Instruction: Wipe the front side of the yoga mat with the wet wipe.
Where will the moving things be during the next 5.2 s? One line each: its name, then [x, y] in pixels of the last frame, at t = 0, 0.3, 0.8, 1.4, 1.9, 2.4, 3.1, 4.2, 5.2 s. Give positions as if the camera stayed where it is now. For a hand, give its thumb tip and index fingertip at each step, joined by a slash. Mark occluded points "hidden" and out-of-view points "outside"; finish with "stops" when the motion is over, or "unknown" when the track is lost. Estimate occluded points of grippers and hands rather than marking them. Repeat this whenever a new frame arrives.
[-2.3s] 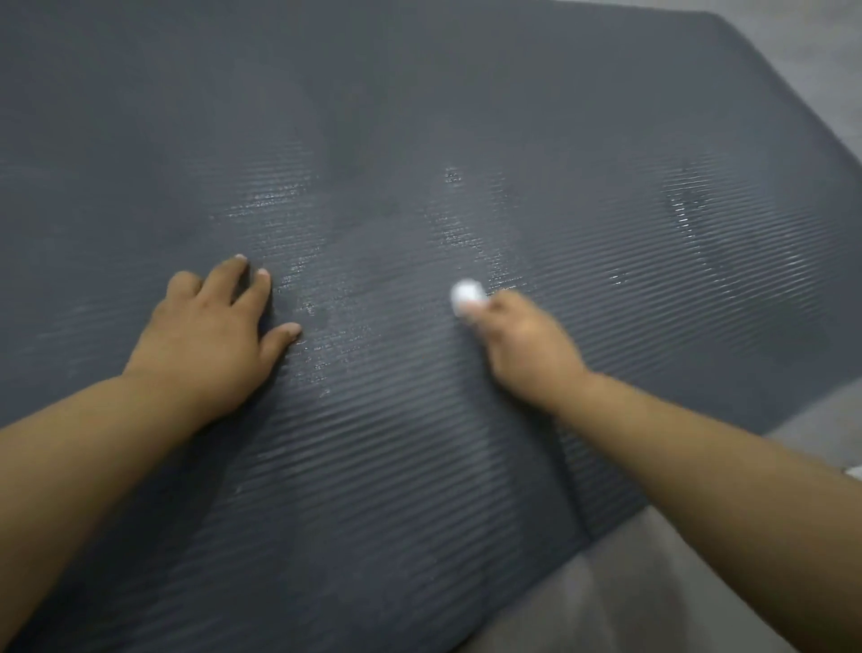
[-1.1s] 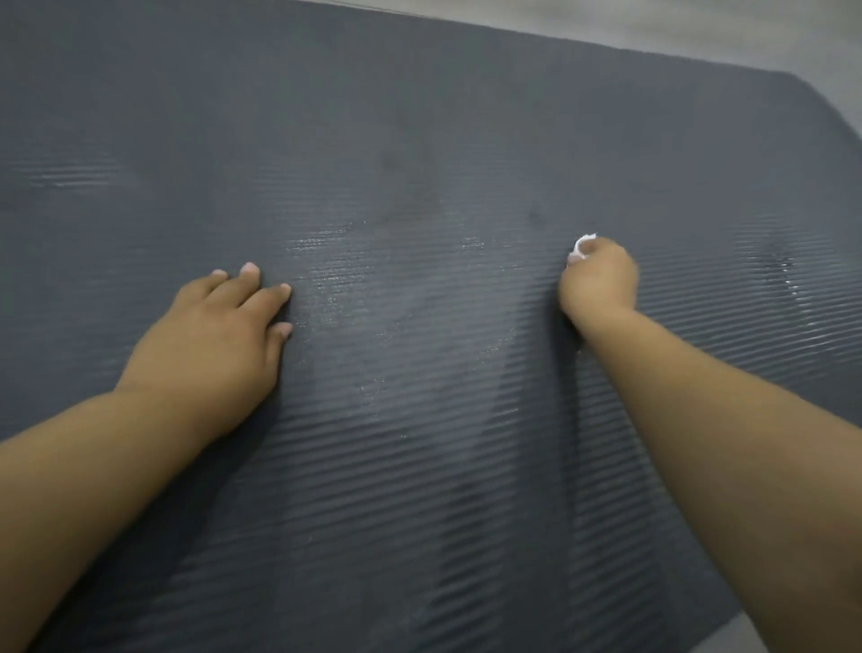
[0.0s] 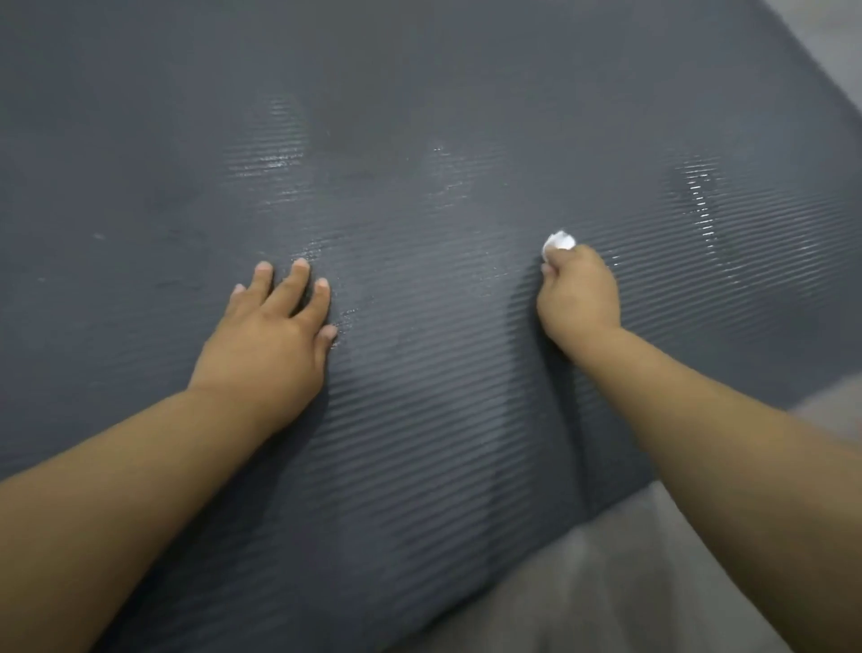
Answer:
white wet wipe: [558, 245] [502, 318] [517, 409] [646, 395] [547, 456] [575, 441] [402, 484] [744, 396] [537, 460]
gray ribbed yoga mat: [337, 215] [337, 215] [337, 215] [337, 215] [337, 215] [364, 245] [246, 224] [432, 236] [432, 236]
left hand: [329, 322]/[320, 274] [334, 321]/[323, 274] [366, 356]/[352, 301] [413, 410]/[404, 355] [411, 436]/[407, 379] outside/[351, 548] outside/[16, 607] [524, 509]/[510, 447] [501, 455]/[495, 375]
right hand: [554, 265]/[551, 250] [514, 347]/[491, 315] [540, 446]/[509, 408] [656, 415]/[633, 382] [568, 504]/[533, 457] [563, 524]/[570, 427] [464, 598]/[450, 590] [781, 431]/[756, 367] [556, 515]/[537, 483]

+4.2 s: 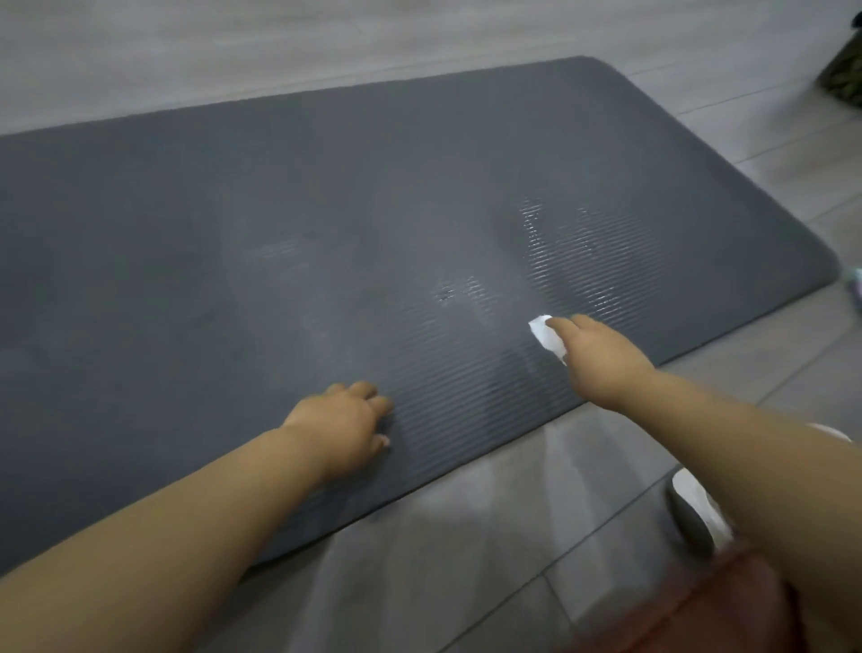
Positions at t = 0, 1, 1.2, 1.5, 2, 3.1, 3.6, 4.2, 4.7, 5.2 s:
white wet wipe: [547, 335] [423, 412] [494, 333] [395, 334] [452, 287] [434, 332] [403, 404] [404, 313] [235, 291] [134, 420]
gray ribbed yoga mat: [296, 269] [296, 269] [296, 269] [296, 269] [296, 269] [296, 269] [208, 310] [152, 245] [47, 235] [25, 304]
left hand: [392, 433]/[390, 402] [388, 410]/[382, 360] [364, 404]/[363, 356] [353, 368]/[346, 320] [342, 360]/[330, 311] [297, 397]/[287, 346] [202, 578]/[217, 487] outside unknown
right hand: [572, 352]/[551, 314] [441, 446]/[425, 428] [513, 341]/[505, 334] [412, 351]/[402, 335] [454, 299]/[449, 282] [436, 350]/[426, 332] [406, 498]/[407, 407] [426, 363]/[414, 329] [296, 358]/[258, 307] [174, 475]/[168, 444]

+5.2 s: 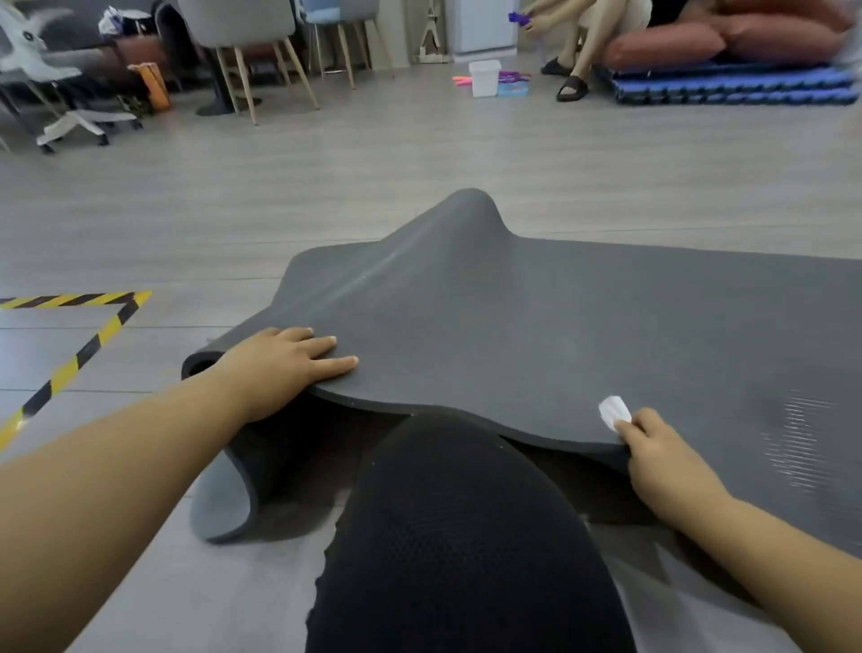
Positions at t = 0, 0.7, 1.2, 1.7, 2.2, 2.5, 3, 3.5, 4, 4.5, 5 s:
white wet wipe: [614, 412] [552, 429] [638, 420] [792, 476] [706, 399] [655, 398] [641, 401] [590, 362] [671, 365] [740, 403] [766, 430]
gray ribbed yoga mat: [512, 330] [476, 331] [516, 344] stops
left hand: [313, 366]/[363, 350] [294, 395]/[322, 375] [495, 364]/[504, 354] [581, 407]/[585, 404] [583, 424]/[578, 386] [575, 422]/[558, 377] [577, 420]/[559, 375] [568, 422]/[543, 363] [567, 419]/[531, 366] [582, 436]/[566, 385] [578, 436]/[564, 385]
right hand: [637, 454]/[623, 435] [578, 472]/[560, 443] [660, 452]/[644, 433] [808, 505]/[805, 484] [700, 412]/[698, 407] [670, 409]/[661, 397] [653, 417]/[646, 412] [594, 378]/[579, 368] [674, 383]/[662, 372] [732, 416]/[723, 403] [779, 438]/[781, 433]

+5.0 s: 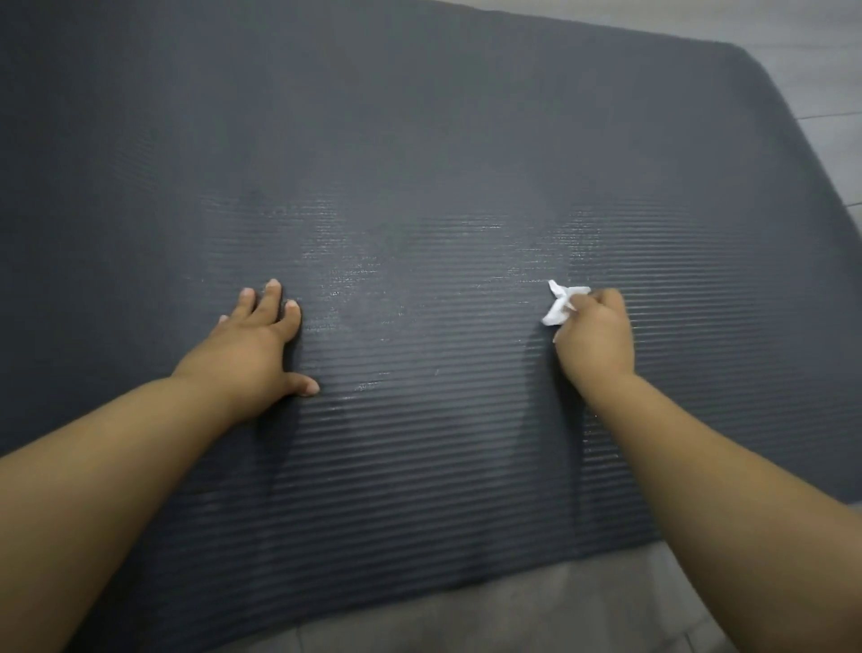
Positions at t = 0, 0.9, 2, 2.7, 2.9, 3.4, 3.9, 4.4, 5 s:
white wet wipe: [563, 302] [571, 354] [555, 450] [577, 486] [396, 578] [509, 534] [620, 460] [687, 405] [627, 367]
left hand: [323, 381]/[296, 291] [319, 381]/[294, 295] [337, 433]/[348, 380] [345, 449]/[345, 393] [370, 464]/[377, 408] [416, 462]/[416, 410] [469, 427]/[455, 369] [476, 398]/[477, 363] [458, 375]/[453, 328]
right hand: [576, 313]/[577, 301] [566, 347]/[573, 353] [565, 453]/[553, 439] [602, 491]/[599, 480] [411, 573]/[411, 565] [518, 542]/[505, 538] [630, 467]/[618, 461] [702, 414]/[698, 410] [653, 380]/[651, 368]

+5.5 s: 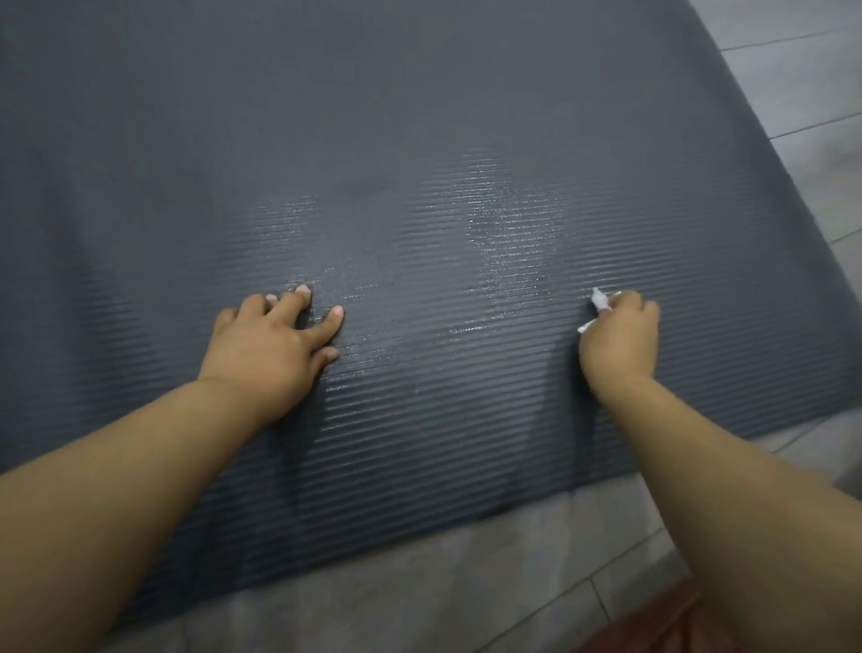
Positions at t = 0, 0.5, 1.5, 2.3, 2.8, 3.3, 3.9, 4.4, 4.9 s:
white wet wipe: [598, 304] [526, 279] [333, 285] [443, 215] [331, 204] [312, 208] [423, 300] [465, 316] [528, 325]
left hand: [339, 340]/[344, 297] [332, 335]/[313, 276] [289, 275]/[281, 249] [278, 268]/[280, 255] [238, 255]/[229, 230] [252, 258]/[233, 239] [373, 272]/[361, 232] [378, 264]/[365, 225] [428, 314]/[421, 266]
right hand: [605, 311]/[619, 292] [531, 284]/[533, 263] [355, 299]/[348, 286] [452, 214]/[455, 209] [348, 201]/[346, 191] [323, 210]/[326, 200] [439, 312]/[454, 300] [465, 317]/[472, 302] [535, 326]/[540, 323]

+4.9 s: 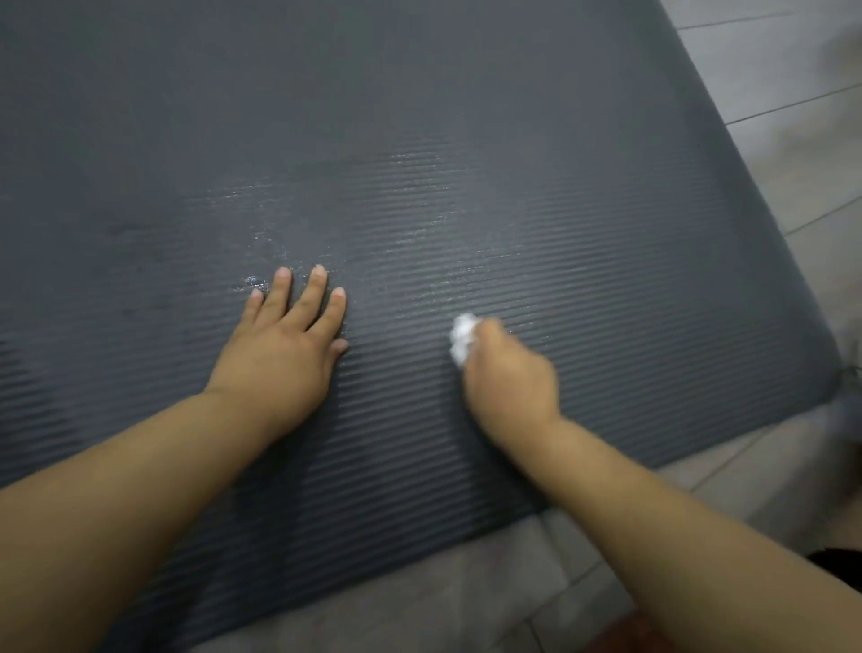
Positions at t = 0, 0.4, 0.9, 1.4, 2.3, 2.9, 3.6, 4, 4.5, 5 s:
white wet wipe: [463, 338] [630, 328] [619, 385] [576, 419] [496, 493] [610, 429] [456, 417] [485, 395] [505, 390] [314, 513]
gray ribbed yoga mat: [74, 215] [74, 215] [74, 215] [74, 215] [74, 215] [74, 215] outside outside outside outside
left hand: [342, 332]/[335, 274] [342, 333]/[337, 278] [379, 404]/[376, 343] [379, 404]/[380, 346] [385, 456]/[390, 391] [325, 560]/[398, 488] [146, 593]/[258, 497] [82, 622]/[214, 537] outside/[90, 543] outside
right hand: [470, 339]/[478, 335] [644, 318]/[657, 329] [636, 377]/[645, 378] [590, 418]/[599, 408] [509, 484]/[518, 480] [571, 485]/[595, 401] [460, 529]/[460, 426] [503, 447]/[478, 386] [524, 443]/[487, 388] [344, 557]/[302, 507]

